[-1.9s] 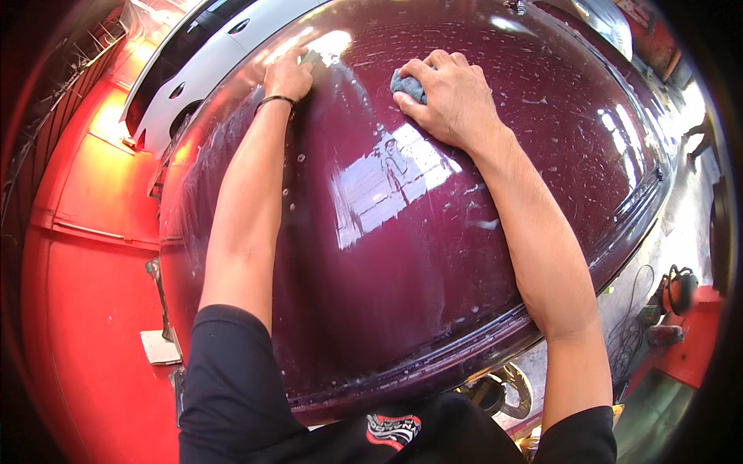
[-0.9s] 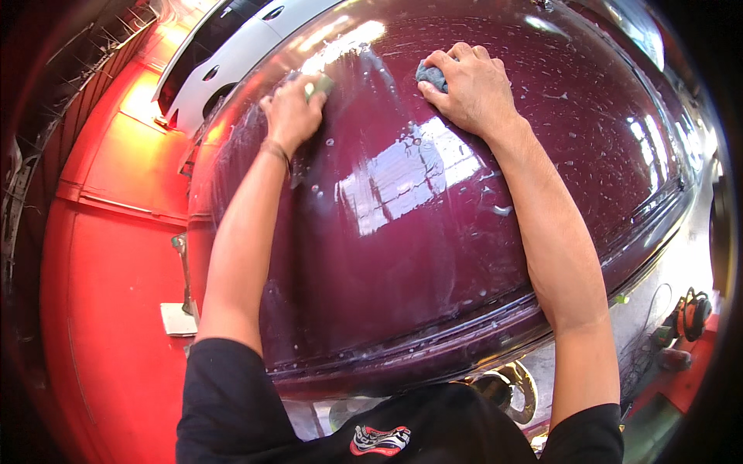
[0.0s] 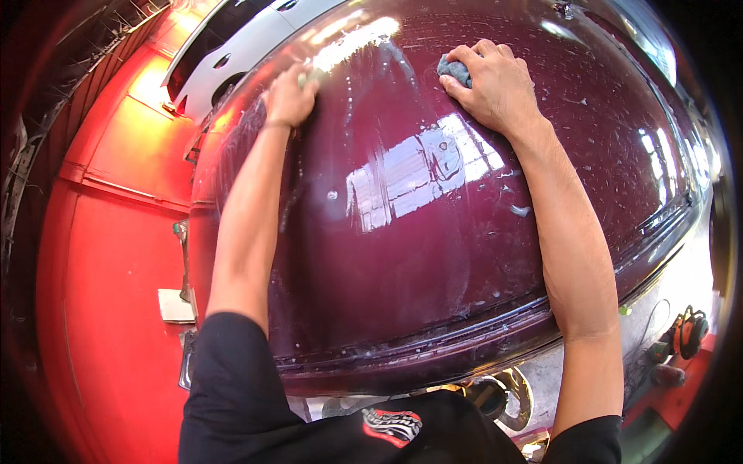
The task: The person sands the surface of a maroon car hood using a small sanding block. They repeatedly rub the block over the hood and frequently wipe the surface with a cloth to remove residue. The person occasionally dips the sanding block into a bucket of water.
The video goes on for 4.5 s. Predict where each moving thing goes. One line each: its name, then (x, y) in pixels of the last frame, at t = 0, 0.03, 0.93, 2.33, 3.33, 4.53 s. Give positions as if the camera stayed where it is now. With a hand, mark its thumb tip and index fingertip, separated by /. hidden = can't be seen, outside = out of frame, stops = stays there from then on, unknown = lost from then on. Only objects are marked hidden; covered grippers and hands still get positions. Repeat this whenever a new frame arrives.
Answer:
green and black sanding block: (311, 78) (309, 89) (323, 239) (286, 355) (351, 178) (366, 84)
blue-grey cloth: (455, 72) (455, 72) (474, 70) stops
left hand: (314, 85)/(306, 72) (312, 98)/(305, 82) (334, 247)/(306, 215) (242, 343)/(271, 308) (270, 224)/(261, 206) (264, 222)/(251, 205)
right hand: (447, 78)/(454, 54) (445, 79)/(454, 54) (352, 235)/(367, 205) (281, 368)/(287, 343) (351, 194)/(360, 163) (362, 95)/(361, 75)

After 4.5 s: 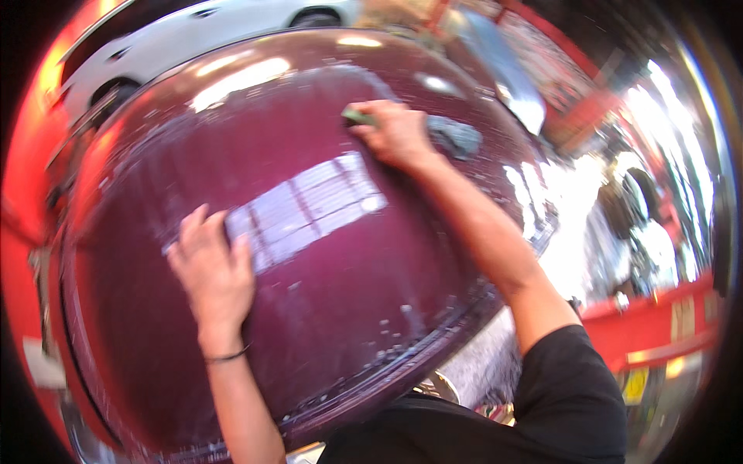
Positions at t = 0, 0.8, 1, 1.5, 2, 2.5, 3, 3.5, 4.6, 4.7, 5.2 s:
green and black sanding block: (359, 117) (330, 81) (337, 86) (324, 71) (304, 72) (295, 98) (287, 117) (263, 116) (216, 106) (217, 137) (194, 113)
left hand: (238, 240)/(218, 217) (237, 242)/(216, 216) (247, 241)/(224, 217) (252, 237)/(226, 215) (255, 233)/(226, 211) (255, 230)/(227, 210) (254, 226)/(228, 208) (256, 226)/(230, 210) (248, 219)/(229, 207) (240, 218)/(224, 207) (234, 221)/(222, 208)
right hand: (354, 126)/(355, 107) (331, 98)/(334, 86) (332, 98)/(336, 82) (319, 80)/(323, 65) (302, 79)/(307, 64) (294, 106)/(294, 86) (288, 125)/(282, 104) (264, 126)/(261, 105) (216, 118)/(216, 98) (221, 147)/(214, 127) (196, 120)/(193, 103)

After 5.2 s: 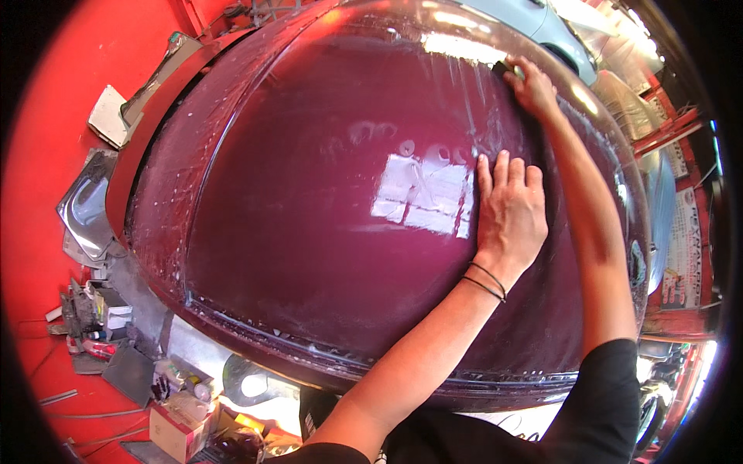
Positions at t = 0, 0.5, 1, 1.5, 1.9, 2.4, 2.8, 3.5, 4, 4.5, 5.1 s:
green and black sanding block: (506, 70) (492, 60) (498, 72) (529, 112) (536, 105) (546, 87) (568, 106) (584, 116) (595, 142) (605, 190) (615, 255)
left hand: (532, 191)/(527, 171) (531, 179)/(527, 151) (524, 173)/(514, 143) (530, 182)/(519, 159) (531, 184)/(517, 162) (529, 184)/(518, 165) (528, 185)/(519, 165) (520, 189)/(514, 169) (515, 192)/(511, 169) (512, 191)/(508, 167) (512, 187)/(507, 164)
right hand: (506, 76)/(509, 62) (493, 64)/(495, 50) (497, 81)/(501, 63) (529, 120)/(529, 97) (534, 112)/(536, 92) (545, 95)/(549, 80) (565, 112)/(569, 98) (580, 121)/(585, 111) (593, 146)/(597, 133) (604, 194)/(609, 179) (611, 259)/(622, 242)

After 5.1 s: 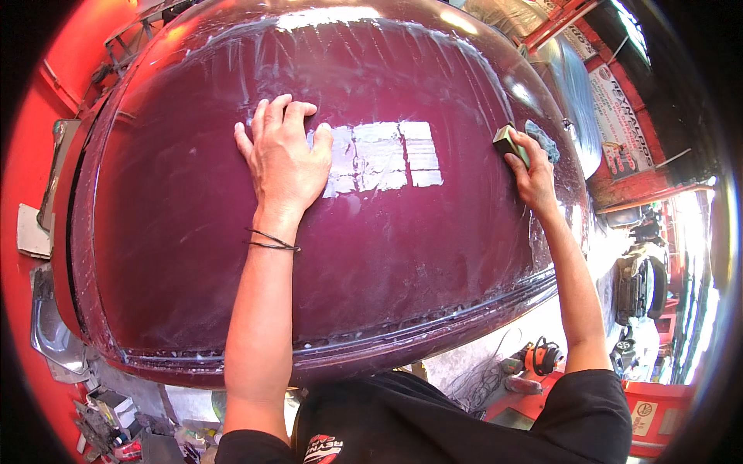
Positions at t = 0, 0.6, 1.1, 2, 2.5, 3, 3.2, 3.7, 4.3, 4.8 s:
green and black sanding block: (510, 144) (515, 201) (500, 114) (475, 143) (449, 180) (423, 90) (426, 165) (480, 126) (480, 69) (457, 40)
right hand: (506, 149)/(511, 127) (512, 205)/(518, 182) (499, 128)/(504, 108) (476, 151)/(477, 125) (453, 192)/(453, 162) (422, 104)/(427, 80) (429, 177)/(425, 145) (478, 138)/(483, 114) (474, 80)/(479, 63) (451, 46)/(457, 34)

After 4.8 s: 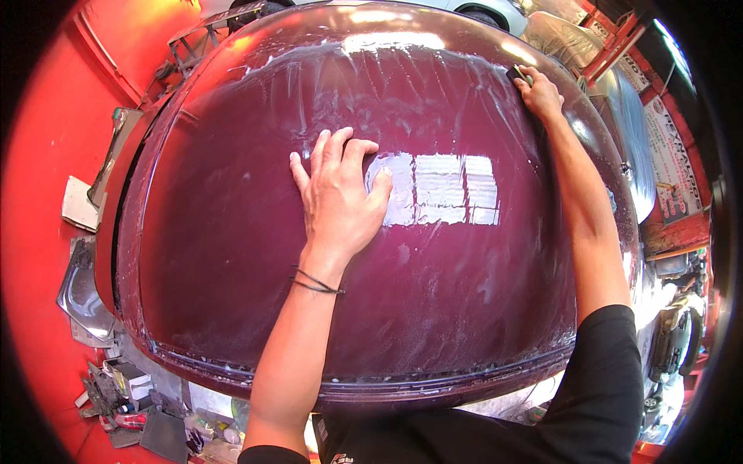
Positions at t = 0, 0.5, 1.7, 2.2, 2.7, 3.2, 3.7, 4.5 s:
green and black sanding block: (519, 75) (492, 67) (406, 52) (374, 93) (326, 107) (299, 69) (284, 75) (373, 279)
left hand: (383, 175)/(368, 149) (386, 174)/(371, 148) (395, 167)/(379, 144) (372, 142)/(347, 115) (346, 134)/(313, 110) (325, 131)/(295, 112) (320, 127)/(289, 113) (323, 274)/(377, 228)
right hand: (514, 82)/(519, 68) (490, 73)/(494, 59) (405, 59)/(409, 42) (383, 104)/(369, 80) (337, 110)/(326, 88) (301, 75)/(295, 57) (285, 86)/(283, 65) (427, 264)/(365, 257)

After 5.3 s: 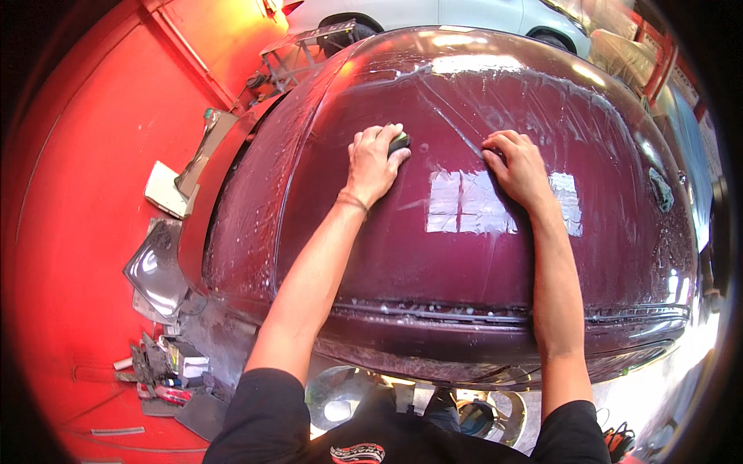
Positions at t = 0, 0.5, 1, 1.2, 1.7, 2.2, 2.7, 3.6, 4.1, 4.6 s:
green and black sanding block: (397, 143) (413, 65) (402, 96) (404, 66) (387, 80) (370, 109) (352, 121) (338, 87) (319, 121) (306, 142)
left hand: (401, 150)/(398, 129) (419, 73)/(417, 63) (406, 99)/(404, 88) (409, 74)/(406, 65) (394, 85)/(392, 73) (374, 112)/(373, 99) (359, 121)/(358, 108) (343, 91)/(337, 83) (324, 123)/(316, 116) (312, 141)/(305, 132)
right hand: (488, 155)/(490, 145) (506, 157)/(516, 143) (565, 129)/(540, 123) (570, 132)/(552, 124) (497, 160)/(500, 139) (496, 161)/(498, 142) (496, 161)/(498, 142) (503, 164)/(505, 145) stops

